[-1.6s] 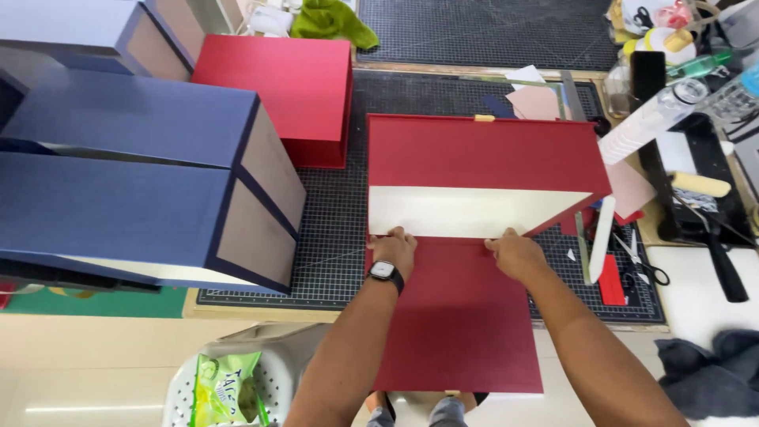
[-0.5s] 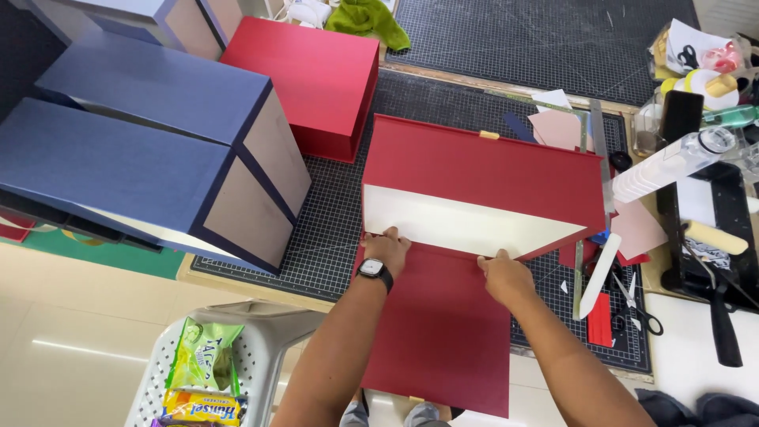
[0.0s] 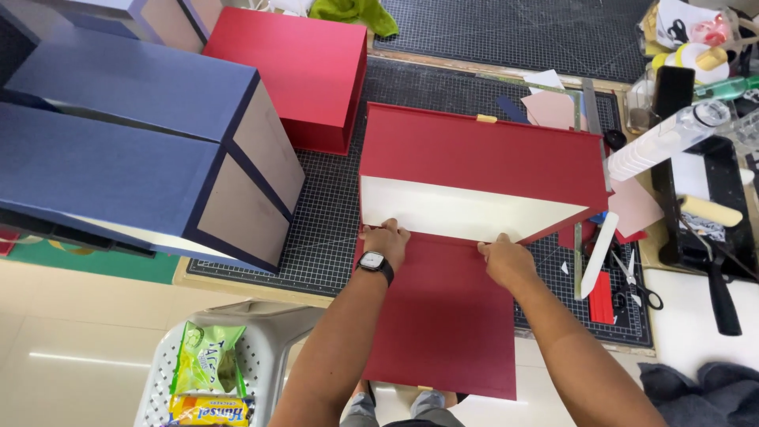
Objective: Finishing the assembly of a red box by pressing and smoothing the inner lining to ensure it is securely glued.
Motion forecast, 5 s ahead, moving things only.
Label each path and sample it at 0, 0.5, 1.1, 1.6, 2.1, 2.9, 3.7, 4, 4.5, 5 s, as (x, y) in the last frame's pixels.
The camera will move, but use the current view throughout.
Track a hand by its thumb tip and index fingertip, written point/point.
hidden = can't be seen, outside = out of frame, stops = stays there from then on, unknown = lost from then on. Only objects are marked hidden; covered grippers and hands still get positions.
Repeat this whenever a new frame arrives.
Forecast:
left hand: (391, 242)/(401, 232) (390, 246)/(399, 231) (391, 248)/(400, 231) (391, 249)/(402, 232) (391, 248)/(403, 233) (393, 249)/(411, 235) (388, 249)/(398, 231) (392, 241)/(396, 229) (396, 216)/(393, 208) (394, 205)/(395, 203)
right hand: (489, 258)/(477, 253) (493, 258)/(477, 250) (495, 261)/(479, 249) (493, 259)/(478, 249) (491, 262)/(478, 252) (473, 261)/(464, 245) (463, 258)/(452, 245) (462, 261)/(452, 246) (463, 265)/(453, 246) (461, 271)/(452, 250)

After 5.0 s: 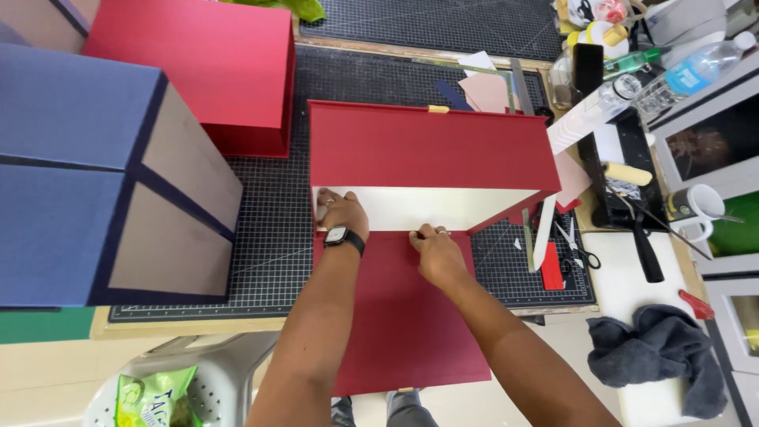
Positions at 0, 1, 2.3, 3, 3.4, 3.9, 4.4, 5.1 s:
left hand: (347, 206)/(348, 203) (352, 196)/(343, 201) (355, 225)/(359, 200) (352, 217)/(360, 202) (359, 226)/(360, 202) (357, 212)/(360, 200) stops
right hand: (425, 264)/(413, 243) (417, 227)/(431, 194) (417, 226)/(416, 194) stops

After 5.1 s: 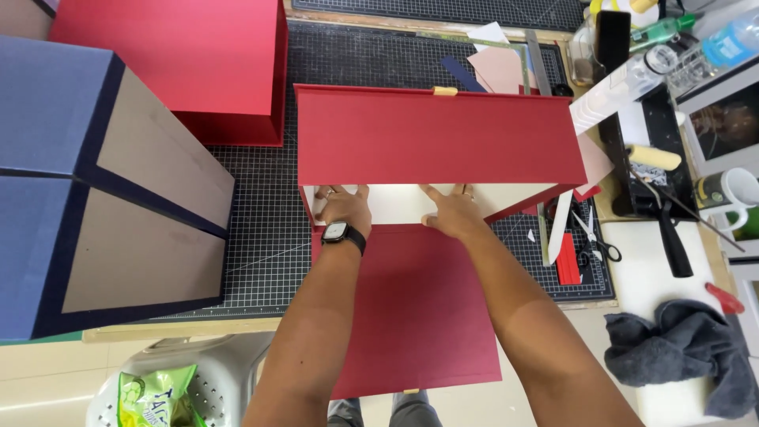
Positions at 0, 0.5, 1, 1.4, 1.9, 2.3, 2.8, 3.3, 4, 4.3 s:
left hand: (359, 202)/(360, 193) (365, 196)/(355, 189) (362, 200)/(354, 188) (358, 203)/(362, 186) (368, 181)/(337, 182) (369, 191)/(349, 182) (366, 202)/(360, 188) (358, 215)/(365, 189) (354, 210)/(362, 191) (356, 209)/(362, 191)
right hand: (422, 219)/(423, 185) (423, 220)/(424, 186) (423, 219)/(424, 186) (424, 224)/(426, 190) (395, 251)/(349, 250) (405, 250)/(358, 249) (419, 219)/(439, 190) (419, 220)/(436, 181) stops

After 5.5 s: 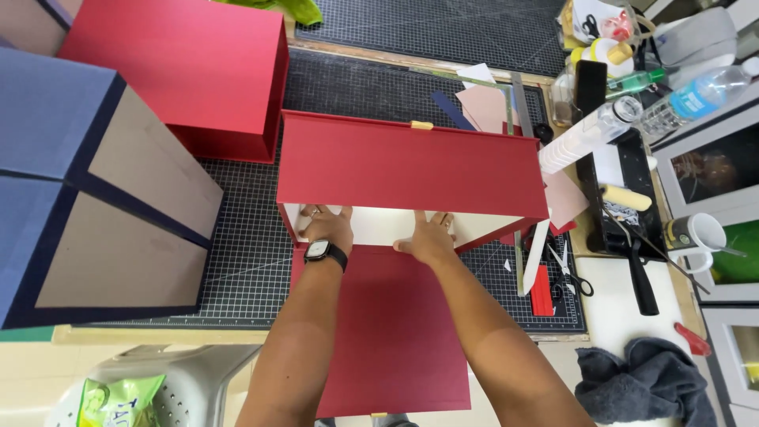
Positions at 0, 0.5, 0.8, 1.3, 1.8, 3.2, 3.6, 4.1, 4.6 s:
left hand: (341, 230)/(345, 208) (339, 230)/(346, 209) (337, 228)/(347, 208) (339, 228)/(353, 205) (339, 227)/(348, 209) (343, 223)/(351, 200) (343, 225)/(353, 200) (343, 217)/(348, 200) (340, 233)/(342, 224)
right hand: (396, 245)/(418, 207) (396, 244)/(417, 207) (397, 244)/(417, 209) (396, 244)/(416, 210) (393, 244)/(416, 211) (388, 249)/(417, 207) (387, 248)/(417, 207) (384, 248)/(415, 202) (380, 248)/(416, 204)

